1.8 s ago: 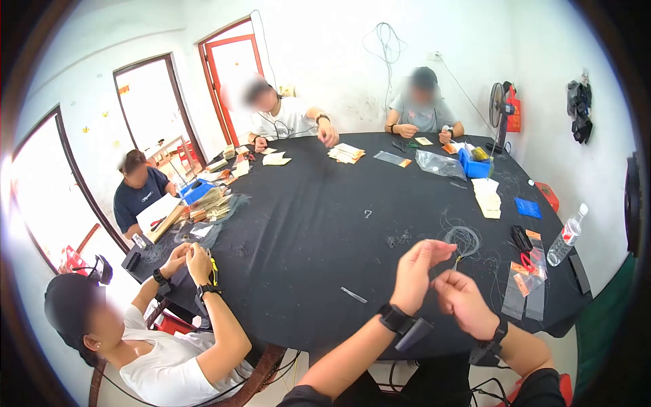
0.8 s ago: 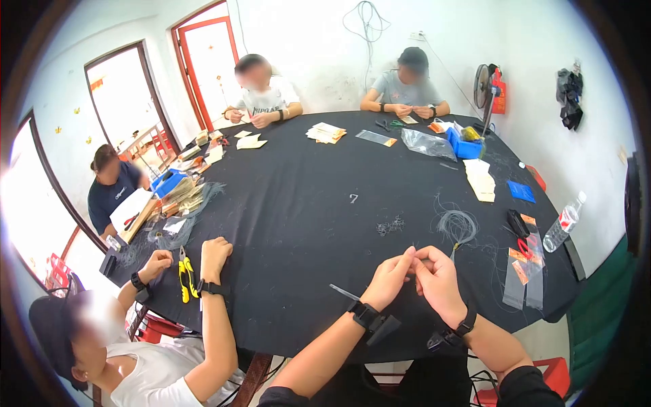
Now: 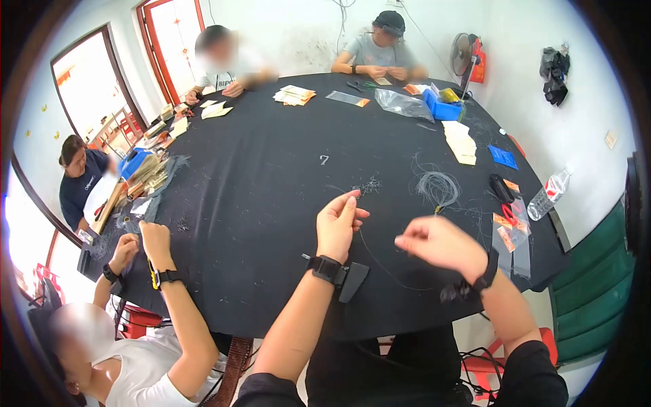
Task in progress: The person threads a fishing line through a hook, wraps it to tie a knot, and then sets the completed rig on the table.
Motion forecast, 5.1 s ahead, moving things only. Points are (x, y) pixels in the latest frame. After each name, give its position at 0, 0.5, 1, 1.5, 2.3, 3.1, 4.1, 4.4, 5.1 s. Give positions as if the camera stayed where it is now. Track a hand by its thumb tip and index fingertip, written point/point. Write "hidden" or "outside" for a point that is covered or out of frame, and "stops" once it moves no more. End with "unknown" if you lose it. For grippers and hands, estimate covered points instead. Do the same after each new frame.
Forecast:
single strand of grey fishing line: (374, 259) (373, 258) (359, 248) (380, 267) (383, 264) (378, 266) (377, 263) (371, 264) (376, 265)
small dark fishing hook: hidden (369, 191) (384, 198) (391, 212) (386, 214) (402, 200) (402, 205) (389, 247) (396, 223)
left hand: (353, 197)/(359, 193) (343, 197)/(349, 211) (359, 200)/(362, 200) (380, 217)/(378, 213) (381, 218)/(381, 218) (379, 219)/(378, 221) (384, 215)/(386, 218) (382, 211)/(384, 216) (390, 227)/(389, 225)
right hand: (401, 242)/(408, 246) (373, 193)/(375, 190) (386, 195)/(387, 197) (394, 206)/(391, 202) (390, 212)/(391, 209) (404, 202)/(405, 198) (407, 205)/(406, 204) (396, 247)/(398, 251) (398, 222)/(400, 225)

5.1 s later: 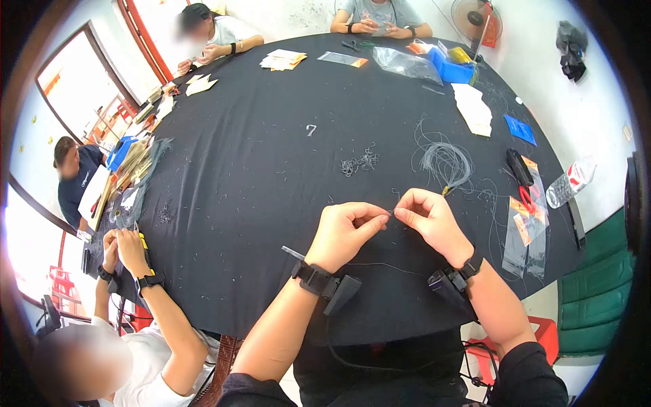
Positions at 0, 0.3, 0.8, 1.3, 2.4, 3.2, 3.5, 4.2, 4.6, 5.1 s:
right hand: (395, 212)/(396, 214) (396, 215)/(398, 218) (396, 213)/(401, 214) (402, 221)/(406, 207) (405, 215)/(410, 211) (403, 219)/(408, 214) (404, 217)/(410, 212) (403, 220)/(409, 215) (403, 220)/(409, 215) (409, 213)/(411, 203)

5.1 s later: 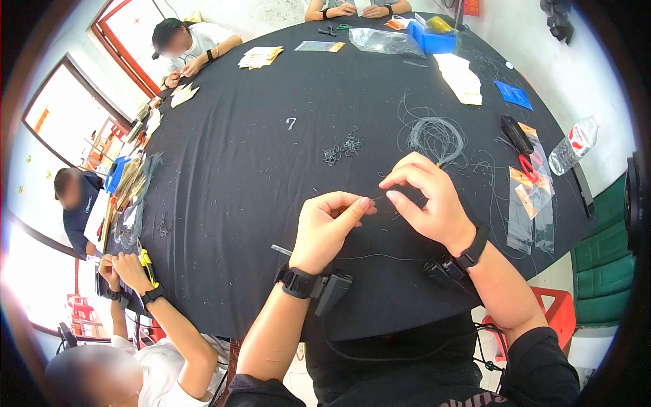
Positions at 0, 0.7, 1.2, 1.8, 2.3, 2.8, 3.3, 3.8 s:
single strand of grey fishing line: (361, 256) (361, 259) (362, 259) (361, 260) (356, 259) (340, 232) (334, 241) (331, 248)
small dark fishing hook: (371, 201) (366, 194) (377, 203) (377, 205) (360, 196) (354, 196) (332, 185) (287, 172)
left hand: (368, 201)/(372, 204) (357, 197)/(366, 199) (373, 206)/(379, 204) (373, 208)/(377, 207) (353, 197)/(361, 199) (346, 200)/(354, 204) (326, 193)/(333, 190) (282, 177)/(289, 173)
right hand: (392, 199)/(392, 188) (377, 212)/(376, 189) (384, 202)/(385, 201) (382, 202)/(384, 200) (376, 230)/(373, 220) (366, 270)/(345, 252) (363, 286)/(335, 271) (383, 288)/(359, 296)

